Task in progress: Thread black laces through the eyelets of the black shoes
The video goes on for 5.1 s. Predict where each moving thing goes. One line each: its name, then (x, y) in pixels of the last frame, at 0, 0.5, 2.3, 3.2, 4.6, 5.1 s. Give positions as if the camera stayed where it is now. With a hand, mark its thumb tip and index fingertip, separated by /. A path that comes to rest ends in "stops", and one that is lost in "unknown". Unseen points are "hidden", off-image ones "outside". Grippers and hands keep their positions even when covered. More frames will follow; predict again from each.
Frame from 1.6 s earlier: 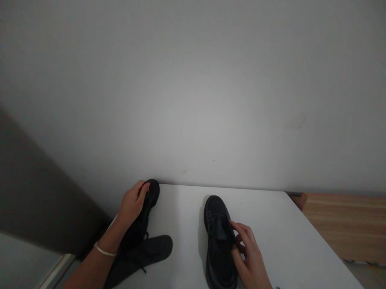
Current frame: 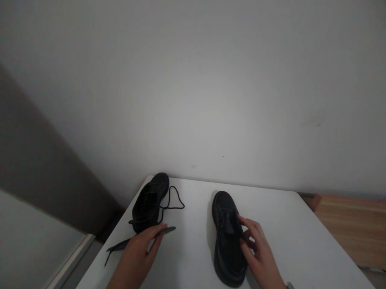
black leather shoe: (228, 238) (228, 238) (227, 230) (228, 238) stops
black shoelace: (176, 200) (176, 200) (176, 200) (185, 195) (227, 188) (230, 184)
dark gray insole: (141, 239) (145, 235) (176, 244) stops
left hand: (161, 234)/(167, 227) (148, 202)/(150, 200) (244, 276)/(234, 275) (186, 193)/(184, 201) unknown
right hand: (242, 237)/(238, 218) (243, 235)/(238, 219) (250, 270)/(244, 277) (274, 232)/(258, 234) (376, 199)/(379, 198) (314, 190)/(321, 189)

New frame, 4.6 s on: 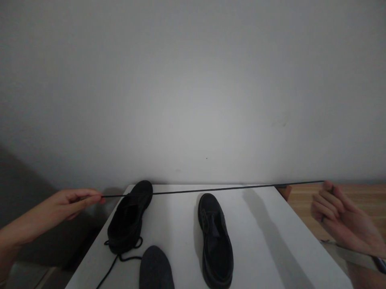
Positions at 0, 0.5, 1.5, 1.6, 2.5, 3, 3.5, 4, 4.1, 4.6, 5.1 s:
black leather shoe: (215, 241) (215, 241) (215, 241) (215, 238) (213, 241) (205, 243) (204, 243) (208, 240) (207, 240) (204, 238) (203, 244)
black shoelace: (211, 189) (212, 188) (211, 188) (208, 187) (225, 215) (216, 205) (217, 205) (209, 200) (208, 199) (211, 199) (215, 216)
right hand: (329, 186)/(330, 186) (284, 184)/(290, 182) (229, 208)/(229, 214) (219, 215)/(226, 215) (237, 240)/(233, 237) (236, 227)/(227, 232) (256, 219)/(256, 222) (230, 218)/(230, 217) (226, 217)/(225, 217) (220, 225)/(217, 227) (213, 236)/(210, 237)

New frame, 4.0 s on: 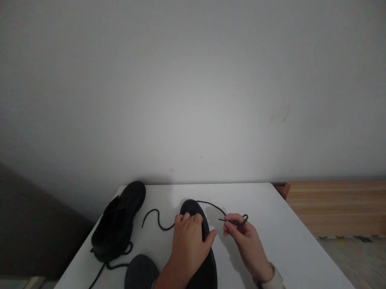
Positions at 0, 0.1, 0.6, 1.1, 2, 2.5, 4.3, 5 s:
black leather shoe: (201, 245) (201, 245) (197, 244) (195, 251) (204, 247) (207, 246) (198, 249) (198, 249)
black shoelace: (203, 202) (202, 201) (204, 202) (209, 221) (177, 221) (182, 215) (196, 194) (182, 215)
left hand: (212, 227)/(205, 228) (206, 228)/(205, 227) (195, 242)/(199, 237) (186, 252)/(191, 247) (204, 235)/(208, 227) (203, 224)/(212, 226) unknown
right hand: (225, 221)/(225, 219) (221, 221)/(220, 220) (214, 231)/(211, 232) (205, 244)/(201, 245) (208, 226)/(206, 226) (212, 223)/(212, 223) (203, 190)/(203, 187) (197, 202)/(191, 204)

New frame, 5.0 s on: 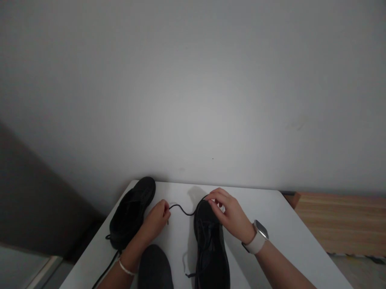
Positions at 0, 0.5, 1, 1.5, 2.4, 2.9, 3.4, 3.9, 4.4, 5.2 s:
black shoelace: (193, 213) (210, 196) (210, 197) (210, 197) (230, 228) (231, 235) (229, 229) (196, 225) (198, 219) (220, 220)
left hand: (170, 209)/(170, 212) (193, 210)/(191, 208) (189, 212)/(196, 212) (194, 224)/(198, 225) (197, 239)/(205, 240) (196, 243)/(205, 238) (194, 237)/(200, 230) (193, 226)/(197, 222) (189, 227)/(190, 227) (202, 191)/(201, 190)
right hand: (210, 201)/(204, 202) (193, 217)/(195, 213) (196, 228)/(203, 222) (207, 240)/(204, 238) (215, 263)/(208, 267) (205, 263)/(203, 272) (207, 250)/(202, 239) (202, 223)/(196, 227) (214, 200)/(210, 205) (200, 245)/(197, 255)

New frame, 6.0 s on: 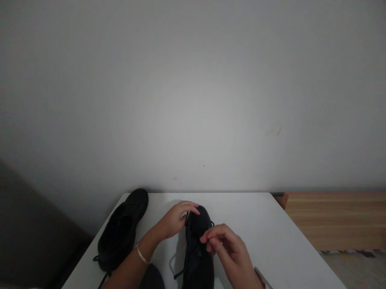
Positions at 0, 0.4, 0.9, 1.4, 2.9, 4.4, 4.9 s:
black leather shoe: (198, 250) (191, 263) (191, 263) (191, 263) (191, 263) hidden (202, 253)
black shoelace: (204, 233) (193, 233) (194, 232) (206, 210) (205, 202) (211, 229) (216, 219)
left hand: (195, 215)/(201, 213) (191, 234)/(197, 239) (182, 220)/(187, 227) (205, 194)/(208, 201) (198, 200)/(197, 200) unknown
right hand: (211, 237)/(204, 242) (198, 241)/(198, 240) (207, 228)/(205, 231) (207, 196)/(202, 195) (213, 197)/(209, 202) (216, 214)/(203, 223) (219, 189)/(209, 177)

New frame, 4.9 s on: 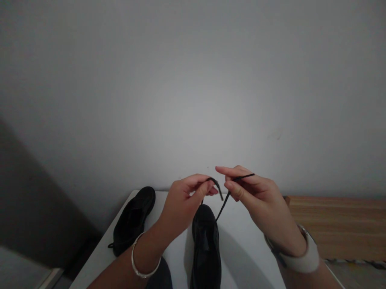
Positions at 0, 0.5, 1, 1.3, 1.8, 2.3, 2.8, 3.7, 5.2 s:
black shoelace: (221, 206) (222, 205) (219, 199) (214, 192) (209, 209) (204, 217) (200, 220) (186, 223) (189, 225)
left hand: (212, 182)/(218, 190) (216, 183)/(222, 185) (224, 188)/(223, 207) (227, 188)/(237, 183) (178, 165)/(178, 160) (148, 183)/(152, 185) (180, 214)/(182, 207) (209, 235)/(215, 234) (156, 217)/(160, 227)
right hand: (223, 182)/(215, 172) (222, 193)/(227, 195) (218, 185)/(217, 185) (220, 179)/(217, 176) (256, 171)/(257, 169) (259, 188)/(257, 186) (222, 214)/(216, 214) (217, 229)/(214, 232) (219, 241)/(219, 252)

